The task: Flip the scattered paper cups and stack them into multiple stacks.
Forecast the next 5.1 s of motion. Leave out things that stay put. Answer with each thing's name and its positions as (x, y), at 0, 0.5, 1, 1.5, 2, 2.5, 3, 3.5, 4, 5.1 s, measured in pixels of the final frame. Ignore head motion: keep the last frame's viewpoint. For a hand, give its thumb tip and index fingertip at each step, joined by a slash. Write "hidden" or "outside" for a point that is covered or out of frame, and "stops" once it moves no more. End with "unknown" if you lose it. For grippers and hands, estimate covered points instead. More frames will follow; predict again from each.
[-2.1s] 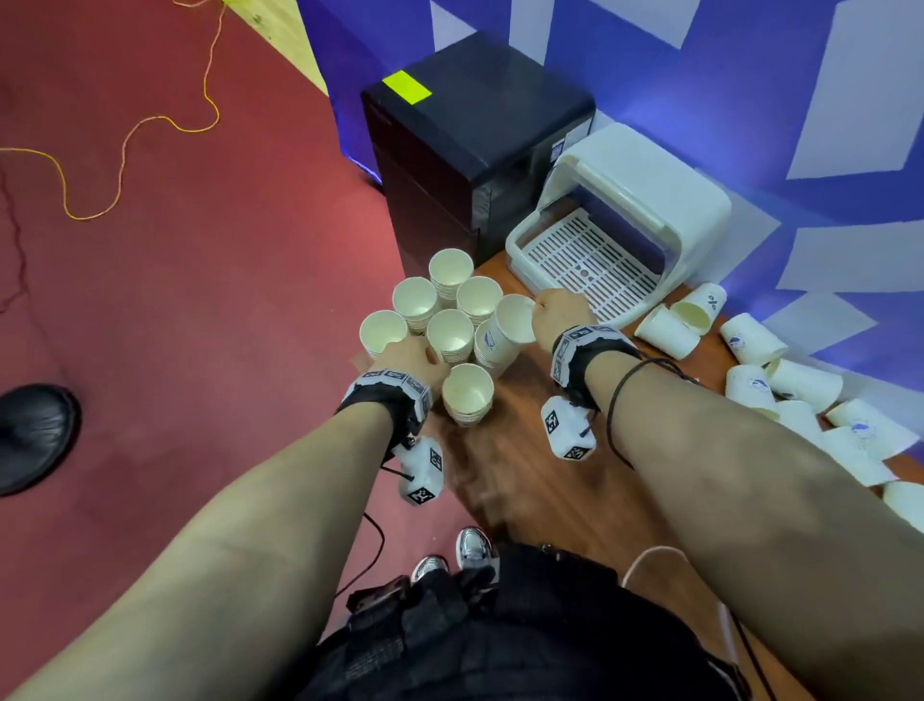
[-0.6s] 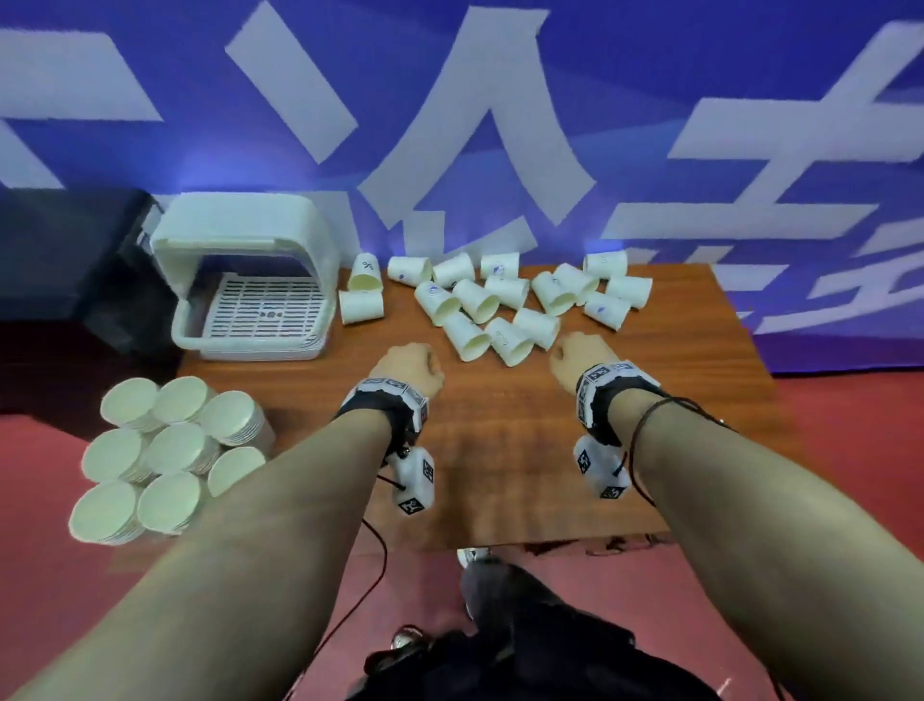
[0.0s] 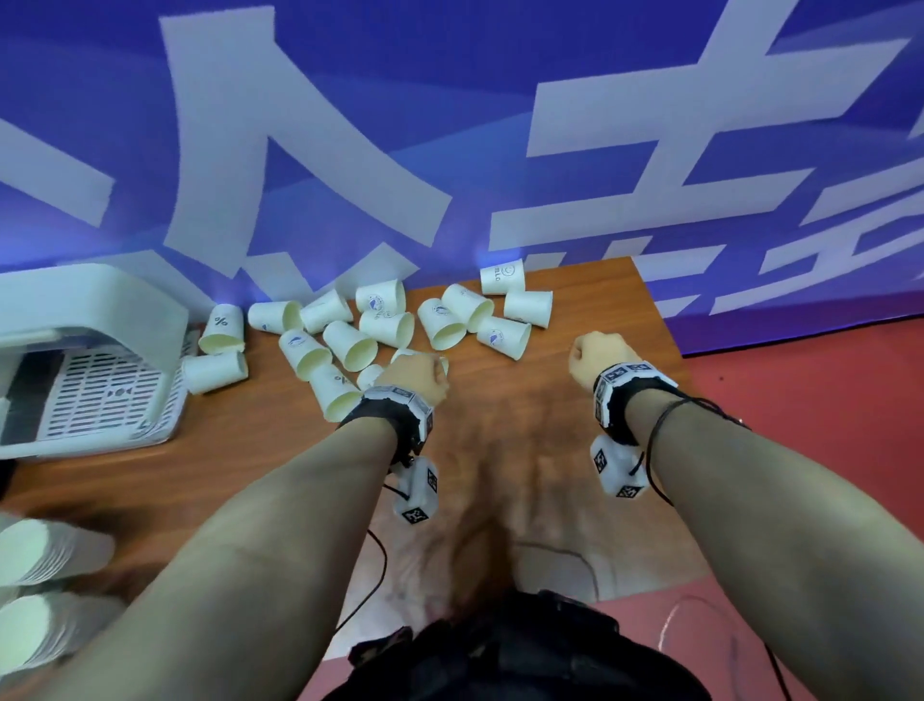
white paper cup with blue logo: (504, 337) (512, 332) (514, 329) (535, 370) (528, 413) (535, 423) (532, 421) (515, 439) (313, 473) outside
white paper cup: (528, 308) (528, 308) (530, 312) (539, 317) (545, 360) (546, 375) (544, 376) (521, 387) (335, 423) outside
left hand: (439, 374)/(436, 381) (526, 344)/(507, 313) (520, 345)/(507, 312) (479, 336)/(475, 337) (533, 397)/(506, 397) (536, 427)/(507, 399) (517, 437)/(519, 414) (460, 404)/(467, 409) (283, 478)/(250, 462) outside
right hand: (586, 354)/(584, 365) (586, 310)/(552, 285) (560, 311)/(545, 299) (560, 296)/(551, 293) (573, 345)/(567, 342) (572, 368)/(565, 361) (567, 378)/(564, 368) (547, 386)/(539, 377) (351, 406)/(346, 401) outside

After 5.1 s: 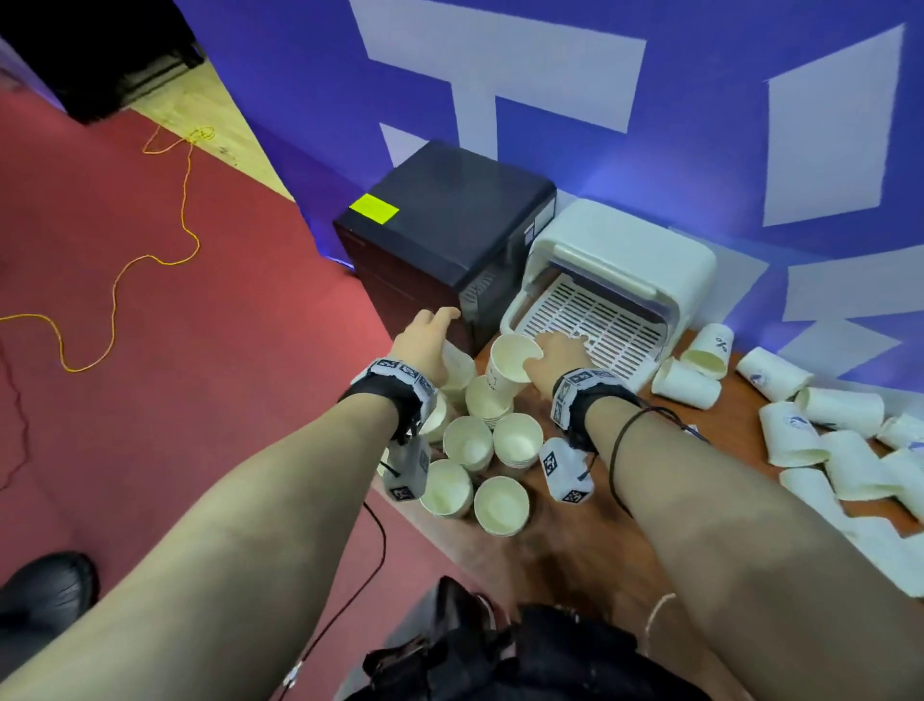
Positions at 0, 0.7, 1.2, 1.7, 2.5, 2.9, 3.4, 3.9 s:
white paper cup with blue logo: (456, 369) (445, 352) (446, 357) (447, 362) (451, 371) stops
white paper cup: (511, 364) (493, 385) (485, 397) stops
white paper cup with percent sign: (813, 494) (813, 494) (813, 494) (813, 494) (813, 494) (813, 494) (805, 506) (794, 539)
white paper cup: (881, 546) (881, 546) (881, 546) (881, 546) (881, 546) (881, 546) (858, 547) (855, 588)
left hand: (434, 368)/(457, 315) (438, 396)/(482, 360) (451, 403)/(473, 349) (459, 415)/(474, 363) (716, 494)/(729, 466) (792, 548)/(811, 505) (804, 534)/(832, 499) (792, 517)/(798, 502)
right hand: (533, 360)/(533, 356) (512, 387)/(512, 389) (499, 397)/(518, 376) (479, 414)/(504, 369) (793, 535)/(811, 513) outside/(921, 564) (890, 585)/(860, 518) (907, 582)/(872, 555)

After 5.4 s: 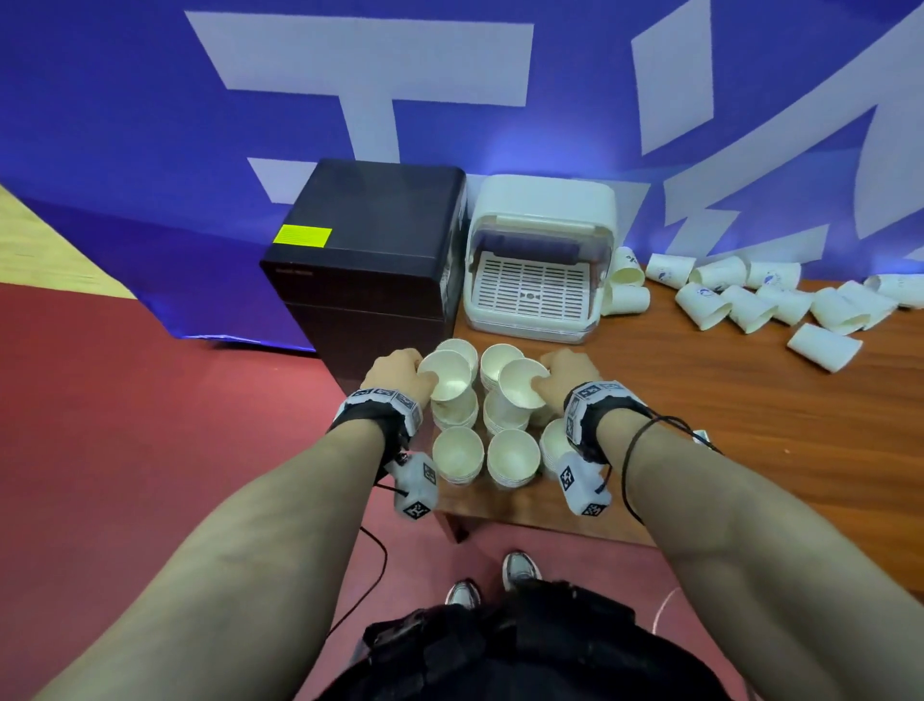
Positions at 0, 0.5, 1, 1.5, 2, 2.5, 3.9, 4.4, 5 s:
white paper cup with percent sign: (446, 377) (455, 399) (459, 402) (448, 401) stops
white paper cup: (517, 389) (521, 390) (542, 386) stops
white paper cup with percent sign: (824, 347) (824, 347) (824, 347) (824, 347) (824, 347) (824, 347) (825, 353) (797, 372) (696, 381)
white paper cup with blue logo: (837, 311) (837, 311) (837, 311) (837, 311) (837, 311) (837, 311) (818, 317) (840, 370) (732, 377)
left hand: (427, 379)/(426, 379) (432, 398)/(429, 396) (440, 390)/(440, 385) (585, 374)/(589, 376) (814, 368)/(810, 371) (812, 390)/(799, 393) (848, 362)/(830, 336) (794, 364)/(786, 350) (697, 371)/(686, 365)
right hand: (544, 383)/(539, 384) (548, 385)/(545, 390) (552, 389)/(556, 377) (692, 407)/(687, 405) (914, 407)/(900, 407) (915, 418)/(904, 421) (854, 333)/(818, 313) (888, 343)/(866, 345) (764, 350)/(758, 352)

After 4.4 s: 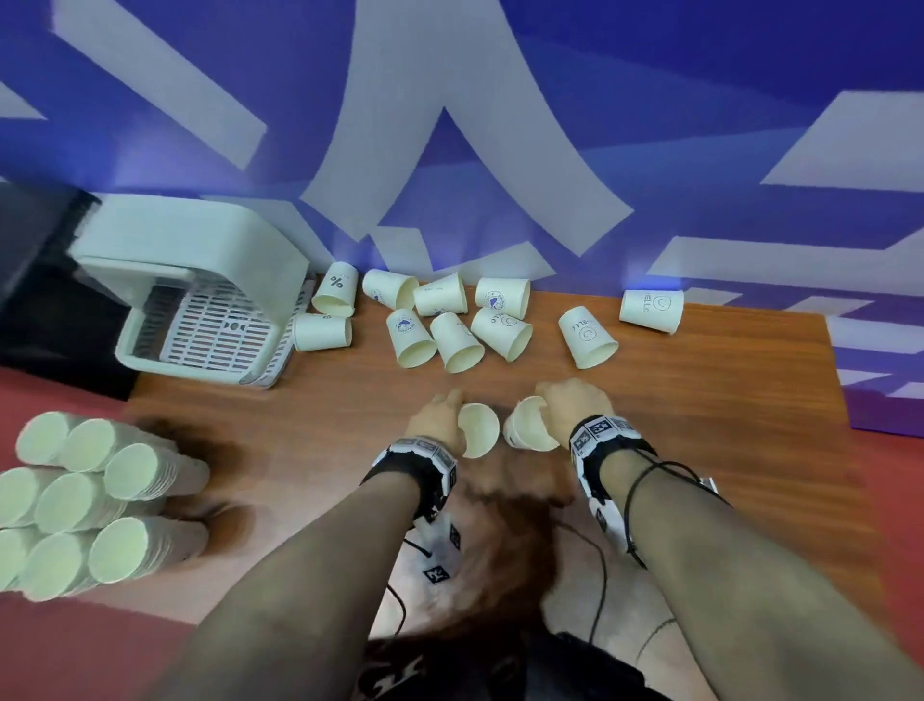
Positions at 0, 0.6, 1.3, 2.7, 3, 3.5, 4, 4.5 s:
white paper cup with percent sign: (476, 429) (296, 466) (2, 514) (7, 500) stops
white paper cup with blue logo: (530, 425) (353, 455) (99, 504) (131, 472) stops
white paper cup with blue logo: (410, 338) (410, 338) (410, 338) (410, 338) (410, 338) (410, 338) (411, 335) (393, 376)
white paper cup: (456, 343) (456, 343) (456, 343) (456, 343) (456, 343) (456, 343) (449, 341) (438, 381)
left hand: (446, 430)/(461, 405) (253, 470)/(244, 461) outside (143, 511)/(144, 520) (286, 455)/(291, 453) (362, 398)/(366, 394) (400, 361)/(408, 327) (363, 370)/(367, 367)
right hand: (556, 405)/(545, 402) (332, 444)/(340, 441) (26, 526)/(50, 510) (249, 533)/(247, 545) (413, 457)/(410, 467) (487, 383)/(485, 373) (471, 354)/(449, 324) (449, 356)/(447, 351)

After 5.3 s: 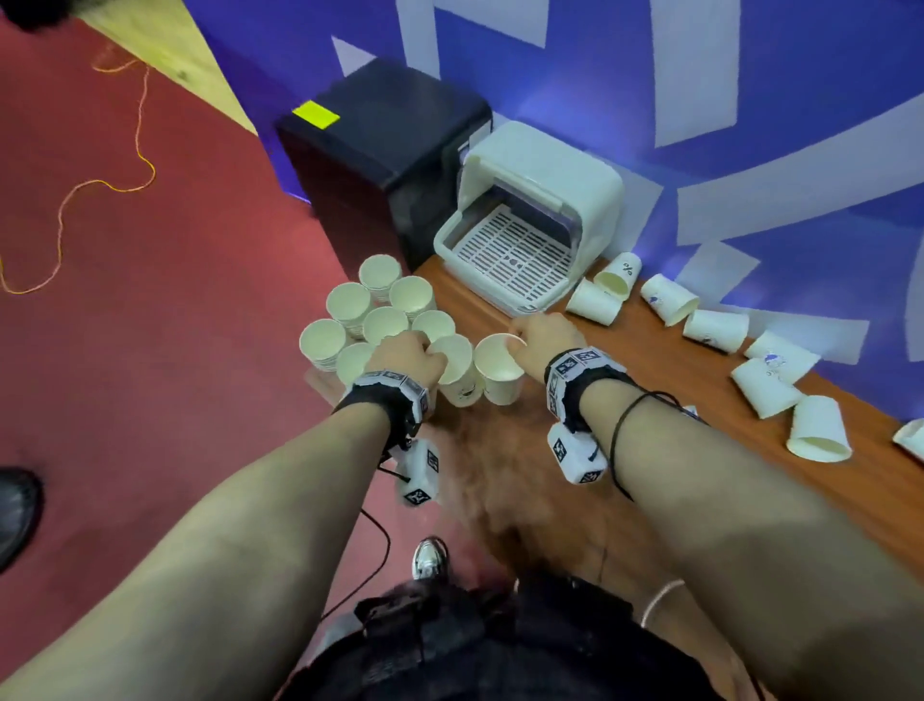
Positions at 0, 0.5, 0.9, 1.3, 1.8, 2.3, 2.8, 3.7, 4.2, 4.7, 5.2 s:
white paper cup with blue logo: (455, 367) (391, 357) (408, 380) stops
white paper cup: (500, 366) (452, 338) (448, 309) (429, 323) stops
white paper cup with smiley print: (765, 387) (765, 387) (765, 387) (765, 387) (765, 387) (765, 387) (768, 393) (677, 418) (572, 330) (402, 254) (370, 252)
white paper cup with smiley print: (819, 429) (819, 429) (819, 429) (819, 429) (819, 429) (819, 429) (813, 423) (745, 442) (621, 342) (437, 264) (427, 270)
left hand: (432, 358)/(422, 366) (368, 353)/(360, 360) (394, 360)/(385, 366) (382, 354)/(379, 361) (503, 362)/(492, 363) (665, 392)/(654, 388) (772, 400)/(772, 371) (677, 392)/(669, 388) (558, 305)/(554, 303) (373, 234)/(373, 239) (341, 230)/(342, 236)
right hand: (510, 336)/(510, 340) (463, 308)/(466, 309) (464, 289)/(464, 297) (449, 296)/(451, 308) (607, 365)/(600, 378) (811, 441)/(797, 452) (830, 455)/(831, 408) (787, 438)/(778, 430) (649, 326)/(646, 332) (450, 248)/(453, 258) (441, 251)/(447, 264)

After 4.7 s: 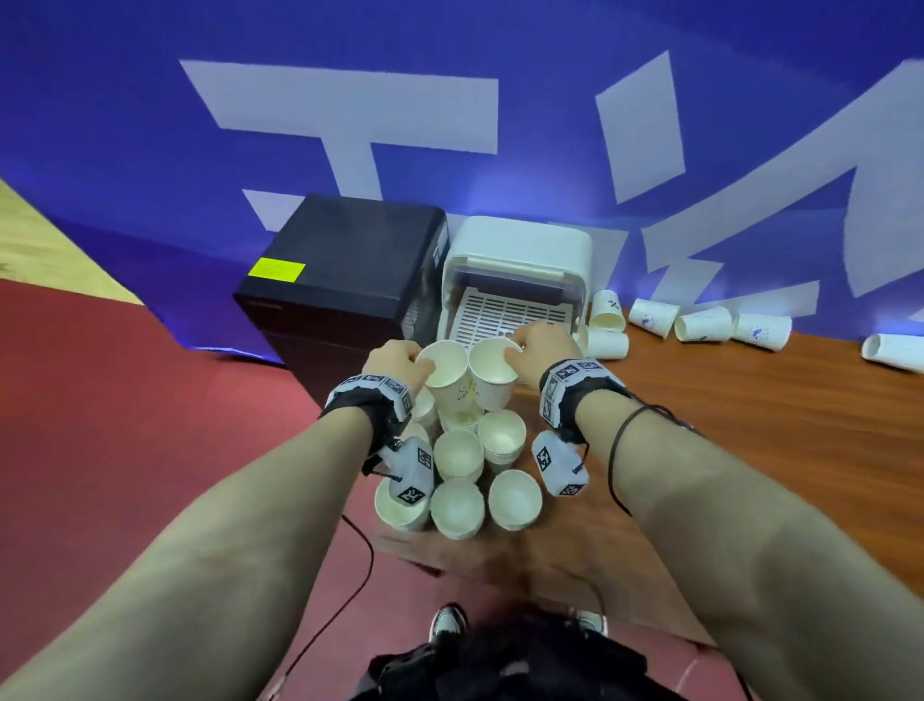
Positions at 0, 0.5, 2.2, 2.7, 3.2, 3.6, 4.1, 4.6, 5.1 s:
white paper cup with smiley print: (448, 373) (406, 383) (413, 396) stops
white paper cup with smiley print: (494, 370) (478, 379) (458, 405) (458, 405) (458, 405) (458, 405) (458, 405) (458, 405) hidden
white paper cup: (606, 344) (606, 344) (606, 344) (606, 344) (606, 344) (619, 341) (644, 348) (632, 374) (557, 377)
white paper cup with blue logo: (653, 318) (653, 318) (653, 318) (653, 318) (653, 318) (652, 315) (702, 335) (679, 364) (613, 390)
left hand: (424, 366)/(426, 372) (381, 375)/(382, 380) (563, 373)/(557, 381) (632, 373)/(627, 373) (610, 344)/(592, 348) (614, 347)/(602, 355) (642, 349)/(639, 342) (624, 372)/(616, 364) (536, 372)/(541, 366)
right hand: (514, 352)/(515, 360) (497, 357)/(502, 366) (686, 401)/(677, 412) (752, 372)/(744, 382) (678, 330)/(675, 332) (669, 324)/(665, 325) (724, 331)/(704, 327) (702, 369)/(686, 358) (630, 401)/(623, 386)

